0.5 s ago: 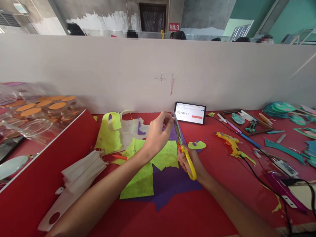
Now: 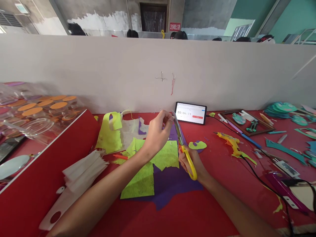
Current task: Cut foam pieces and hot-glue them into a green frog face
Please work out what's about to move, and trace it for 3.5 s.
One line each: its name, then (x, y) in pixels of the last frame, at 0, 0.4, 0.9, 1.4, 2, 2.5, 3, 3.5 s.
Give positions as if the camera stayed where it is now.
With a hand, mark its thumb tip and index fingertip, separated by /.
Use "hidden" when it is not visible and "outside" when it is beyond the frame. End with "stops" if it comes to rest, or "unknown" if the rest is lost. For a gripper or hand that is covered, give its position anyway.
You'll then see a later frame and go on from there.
scissors with yellow and red handles: hidden (182, 146) (183, 143) (182, 148) (168, 166) (171, 161) (170, 159) (176, 152)
small white foam piece: (174, 117) (173, 117) (173, 116) (174, 126) (196, 142) stops
left hand: (171, 119)/(172, 123) (171, 117)/(170, 122) (171, 116)/(171, 121) (172, 128)/(171, 131) (196, 143)/(193, 144) (172, 129)/(174, 131) (167, 138)/(166, 138) (167, 138)/(166, 138)

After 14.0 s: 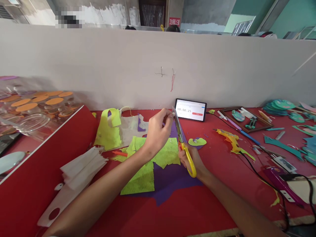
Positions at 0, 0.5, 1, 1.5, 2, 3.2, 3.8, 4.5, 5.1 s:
scissors with yellow and red handles: hidden (181, 143) (181, 141) (167, 148) (153, 155) (151, 161) stops
small white foam piece: (173, 114) (172, 113) (169, 106) (171, 106) (183, 129) (181, 138) (197, 138) stops
left hand: (172, 116)/(171, 123) (169, 112)/(170, 119) (166, 109)/(167, 113) (165, 109)/(169, 112) (179, 129)/(180, 133) (179, 137)/(179, 140) (176, 133)/(178, 135) (174, 133)/(178, 133) (168, 126)/(172, 122)

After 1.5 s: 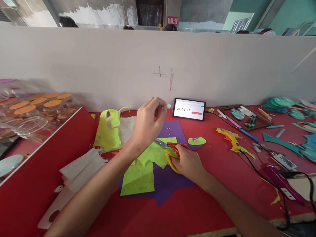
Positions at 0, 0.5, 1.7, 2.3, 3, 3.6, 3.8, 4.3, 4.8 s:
scissors with yellow and red handles: (166, 147) (152, 155) (151, 161) (151, 161) (151, 161) (151, 161) (152, 160) (170, 130) (177, 138)
small white foam piece: (169, 105) (182, 129) (180, 137) (196, 137) (197, 138) (197, 139) (197, 139) hidden hidden
left hand: (162, 109)/(167, 112) (178, 129)/(179, 133) (178, 137)/(178, 139) (175, 133)/(177, 134) (173, 132)/(177, 133) (167, 126)/(171, 122) (139, 107)/(142, 103) (139, 113)/(141, 111) (139, 121)/(139, 123)
right hand: (171, 155)/(175, 153) (166, 167)/(167, 161) (182, 138)/(182, 139) (198, 136)/(199, 138) (178, 146)/(184, 151) (164, 175)/(166, 167) (166, 171)/(166, 165) (180, 144)/(178, 136) (171, 151)/(180, 147)

